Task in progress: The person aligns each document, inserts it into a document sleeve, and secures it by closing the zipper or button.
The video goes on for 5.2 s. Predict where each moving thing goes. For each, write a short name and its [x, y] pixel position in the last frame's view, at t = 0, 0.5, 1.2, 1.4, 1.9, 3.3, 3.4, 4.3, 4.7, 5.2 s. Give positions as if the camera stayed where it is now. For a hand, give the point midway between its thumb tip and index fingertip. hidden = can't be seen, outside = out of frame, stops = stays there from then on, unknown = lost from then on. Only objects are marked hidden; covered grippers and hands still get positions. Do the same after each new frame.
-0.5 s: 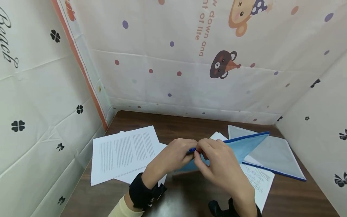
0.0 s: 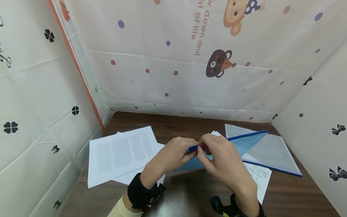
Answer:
blue mesh zipper document sleeve: [223, 151] [221, 153] [217, 154] stops
right hand: [202, 151] [202, 153] [201, 153] [204, 151] [209, 152] [212, 151] [213, 151] [217, 151] [218, 151] [220, 148]

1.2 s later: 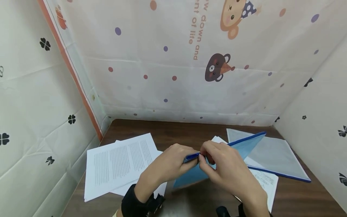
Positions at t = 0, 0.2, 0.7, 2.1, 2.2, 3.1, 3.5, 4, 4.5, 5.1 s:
right hand: [203, 160] [206, 158] [211, 158] [214, 157] [215, 158] [219, 157] [220, 157] [223, 154] stops

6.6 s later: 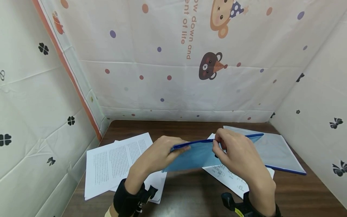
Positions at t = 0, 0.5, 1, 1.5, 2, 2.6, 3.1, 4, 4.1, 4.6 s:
blue mesh zipper document sleeve: [211, 153] [212, 153] [212, 153] [213, 149] [212, 149] [214, 136] [212, 132] [215, 131] [215, 132] [215, 135]
left hand: [191, 149] [191, 149] [191, 149] [187, 143] [183, 139] [174, 133] [190, 139] [189, 139] stops
right hand: [218, 146] [218, 146] [220, 145] [220, 145] [220, 145] [225, 137] [205, 138] [218, 137] [219, 137] [223, 135]

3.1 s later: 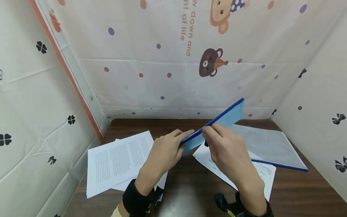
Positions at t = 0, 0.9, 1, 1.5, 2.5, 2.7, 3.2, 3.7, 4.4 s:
blue mesh zipper document sleeve: [213, 130] [216, 129] [216, 130] [215, 133] [215, 138] [215, 139] [213, 135] [212, 133] [213, 125]
left hand: [191, 137] [190, 137] [190, 137] [188, 138] [188, 139] [187, 140] [185, 139] [183, 140] [182, 137]
right hand: [205, 136] [219, 135] [219, 135] [223, 132] [228, 127] [231, 125] [238, 120] [251, 116] [221, 128]

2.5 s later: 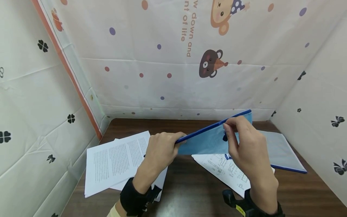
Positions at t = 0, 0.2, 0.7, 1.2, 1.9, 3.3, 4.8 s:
blue mesh zipper document sleeve: [214, 139] [214, 139] [212, 135] [211, 133] [212, 126] [213, 116] [205, 120]
left hand: [187, 139] [187, 140] [184, 139] [183, 140] [181, 137] [201, 139] [189, 132]
right hand: [227, 127] [230, 126] [237, 120] [250, 116] [221, 128] [203, 135] [197, 136]

